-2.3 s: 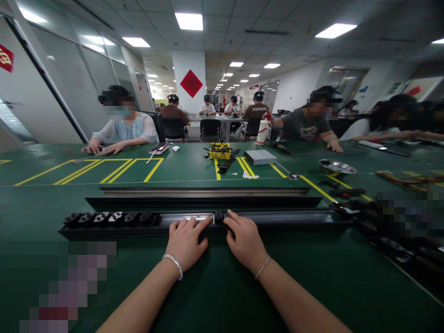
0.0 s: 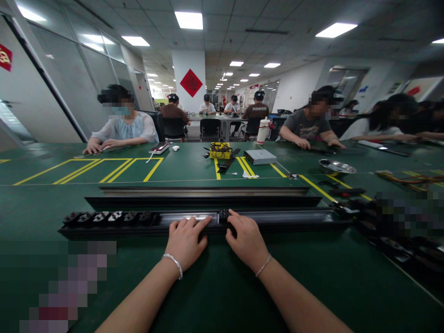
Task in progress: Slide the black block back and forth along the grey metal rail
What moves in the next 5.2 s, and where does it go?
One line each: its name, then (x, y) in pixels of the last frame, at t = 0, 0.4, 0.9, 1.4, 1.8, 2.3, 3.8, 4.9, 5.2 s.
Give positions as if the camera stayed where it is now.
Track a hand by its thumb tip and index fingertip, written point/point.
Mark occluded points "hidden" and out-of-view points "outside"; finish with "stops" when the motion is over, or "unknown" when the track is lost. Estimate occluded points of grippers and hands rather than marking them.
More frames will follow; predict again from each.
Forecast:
right hand: (231, 230)/(226, 223) (231, 230)/(227, 224) (231, 230)/(228, 225) (232, 229)/(230, 225) (231, 228)/(229, 225) (231, 228)/(230, 225) (234, 223)/(232, 212) (228, 231)/(222, 219) (230, 231)/(222, 219)

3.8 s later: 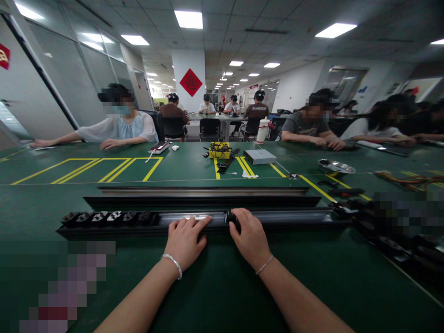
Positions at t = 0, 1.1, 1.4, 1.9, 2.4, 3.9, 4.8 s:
right hand: (234, 223)/(232, 212) (228, 231)/(222, 219) (229, 231)/(222, 219) (229, 231)/(223, 220) (230, 230)/(224, 218) stops

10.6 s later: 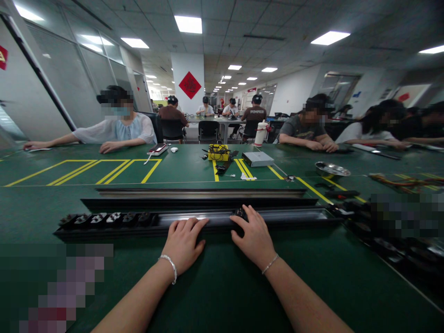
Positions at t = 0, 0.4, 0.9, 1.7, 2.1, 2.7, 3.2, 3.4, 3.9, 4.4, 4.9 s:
right hand: (235, 230)/(232, 218) (240, 219)/(243, 206) (239, 217)/(241, 209) (240, 217)/(241, 208) (242, 217)/(242, 208) stops

